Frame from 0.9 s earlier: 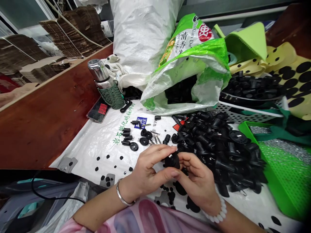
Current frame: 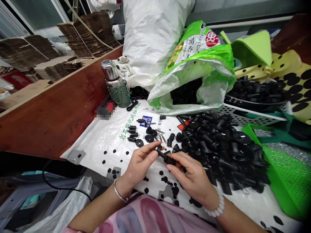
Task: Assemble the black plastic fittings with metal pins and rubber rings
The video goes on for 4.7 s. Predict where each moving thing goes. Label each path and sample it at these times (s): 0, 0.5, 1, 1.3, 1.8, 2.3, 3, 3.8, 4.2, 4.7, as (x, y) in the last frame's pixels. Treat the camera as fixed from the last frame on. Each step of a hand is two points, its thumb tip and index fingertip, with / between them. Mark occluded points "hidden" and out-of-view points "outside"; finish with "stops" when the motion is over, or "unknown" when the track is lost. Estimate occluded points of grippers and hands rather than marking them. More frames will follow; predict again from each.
black plastic socket tube: (171, 161) (178, 161) (177, 159) (181, 154) (180, 158) (180, 155) (176, 154) (175, 158) stops
black plastic disc with metal pin: (159, 151) (153, 145) (149, 146) (144, 146) (136, 145) stops
thin black plastic sleeve: (164, 156) (157, 165) (157, 165) (157, 165) (166, 153) (174, 143) (174, 149) hidden hidden hidden
left hand: (158, 152)/(162, 143) (150, 145)/(155, 139) (150, 150)/(152, 140) (150, 162)/(154, 150) (160, 156)/(162, 154) (168, 148)/(171, 143) (167, 150)/(169, 149) (166, 151)/(165, 164) (166, 154)/(166, 162) (167, 150)/(163, 164)
right hand: (170, 165)/(166, 156) (174, 160)/(170, 155) (169, 160)/(167, 151) (173, 157)/(172, 149) (178, 163)/(174, 144) (179, 161)/(176, 148) (180, 160)/(176, 149) (180, 163)/(174, 154) (177, 163)/(171, 159) (179, 164)/(172, 156)

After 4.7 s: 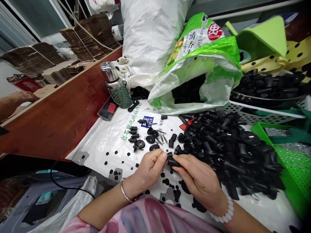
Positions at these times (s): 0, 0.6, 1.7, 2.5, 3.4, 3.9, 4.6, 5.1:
black plastic socket tube: (173, 162) (174, 161) (175, 160) (179, 157) (176, 162) stops
left hand: (167, 153)/(163, 167) (166, 156)/(164, 166) (166, 157)/(167, 164) (162, 162)/(169, 159) (168, 163)/(170, 158) (166, 160)/(168, 159) (166, 160)/(168, 161) (169, 161)/(172, 160)
right hand: (178, 167)/(171, 158) (175, 165)/(170, 158) (175, 163)/(170, 160) (180, 162)/(178, 151) (177, 166)/(174, 157) (178, 166)/(173, 158) (175, 166)/(172, 161) (179, 161)/(174, 165)

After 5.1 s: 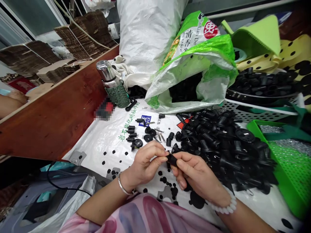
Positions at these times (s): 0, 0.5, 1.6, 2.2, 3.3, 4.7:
black plastic socket tube: (173, 161) (174, 158) (171, 165) (170, 163) (177, 152) (176, 163)
black plastic disc with metal pin: (133, 146) (133, 146) (133, 146) (133, 146) (131, 149) (174, 148)
left hand: (166, 159)/(169, 159) (166, 156)/(168, 157) (165, 158)/(162, 167) (166, 149)/(162, 165) (135, 149)/(137, 141) (162, 153)/(172, 147)
right hand: (176, 159)/(171, 163) (175, 162)/(172, 156) (173, 162)/(170, 169) (174, 167)/(169, 160) (176, 157)/(176, 149) (179, 159)/(174, 167)

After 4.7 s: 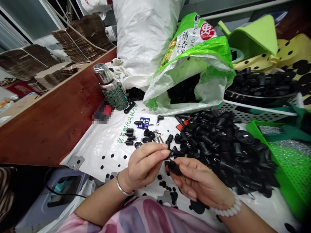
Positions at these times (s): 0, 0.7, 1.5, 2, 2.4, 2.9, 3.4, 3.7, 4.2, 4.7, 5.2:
black plastic socket tube: (174, 168) (173, 168) (175, 167) (182, 167) (172, 170) (163, 168) (161, 169) (159, 170) (160, 167) (162, 169) (161, 166)
black plastic disc with metal pin: (171, 153) (170, 157) (176, 157) (182, 159) (171, 164) (166, 170) (165, 172) (165, 172) (167, 169) (167, 170) (167, 167)
left hand: (160, 158)/(169, 153) (159, 163)/(173, 157) (163, 168)/(177, 158) (174, 174)/(173, 140) (174, 172)/(179, 163) (165, 172)/(170, 162) (162, 171)/(167, 164) (165, 177)/(168, 174) (164, 172)/(167, 171) (167, 174)/(169, 175) (168, 171)/(168, 164)
right hand: (177, 164)/(172, 172) (175, 164)/(169, 171) (178, 165)/(167, 162) (184, 167)/(175, 166) (176, 166)/(171, 160) (173, 178)/(171, 159) (164, 181)/(161, 162) (169, 183)/(159, 163) (171, 179)/(161, 160) (174, 172)/(167, 168) (174, 166)/(169, 165)

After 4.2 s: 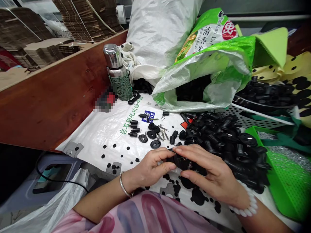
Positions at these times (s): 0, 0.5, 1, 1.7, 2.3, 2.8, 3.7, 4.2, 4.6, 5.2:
black plastic socket tube: (172, 160) (173, 162) (171, 159) (176, 160) (176, 162) (174, 167) (174, 167) (178, 159) hidden hidden
black plastic disc with metal pin: (182, 162) (181, 163) (179, 160) (184, 161) (182, 163) (181, 166) (181, 169) (187, 161) hidden hidden
left hand: (177, 164)/(178, 165) (178, 167)/(179, 168) (178, 164)/(178, 157) (185, 169)/(183, 163) (179, 166)/(180, 166) (176, 168)/(178, 171) (176, 171)/(180, 167) (179, 167)/(183, 155) (167, 155)/(170, 147) (142, 140)/(145, 136)
right hand: (184, 172)/(177, 153) (187, 166)/(182, 161) (184, 160)/(181, 159) (194, 166)/(185, 158) (188, 166)/(186, 168) (186, 169)/(183, 164) (187, 170)/(186, 176) (186, 169)/(182, 152) (232, 134)/(249, 122) (162, 135)/(166, 135)

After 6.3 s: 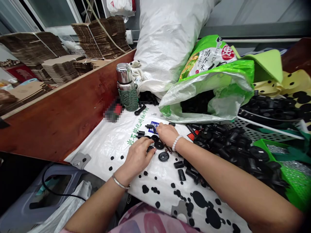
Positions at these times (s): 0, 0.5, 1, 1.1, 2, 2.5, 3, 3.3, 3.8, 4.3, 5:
black plastic disc: (159, 144) (161, 141) (169, 151) (170, 152) (173, 161) (177, 164) (178, 164) (178, 164) (182, 166) (180, 168) (182, 169)
metal pin: hidden (178, 138) (187, 155) (188, 157) (181, 163) hidden hidden hidden hidden (174, 163) (177, 163)
left hand: (155, 149)/(155, 143) (161, 143)/(165, 141) (166, 149)/(169, 150) (168, 150)/(170, 152) (176, 166)/(178, 153) (181, 169)/(181, 157) (185, 168)/(179, 158) (186, 169)/(180, 158) (185, 177)/(182, 157) (173, 167)/(178, 168) (177, 168)/(183, 166)
right hand: (155, 133)/(156, 128) (177, 136)/(175, 135) (190, 153)/(190, 151) (193, 153)/(192, 152) (188, 166)/(183, 164) (184, 167)/(180, 167) (183, 162)/(182, 167) (181, 161)/(181, 167) (186, 162)/(185, 167) (181, 176)/(179, 163) (187, 171)/(184, 165)

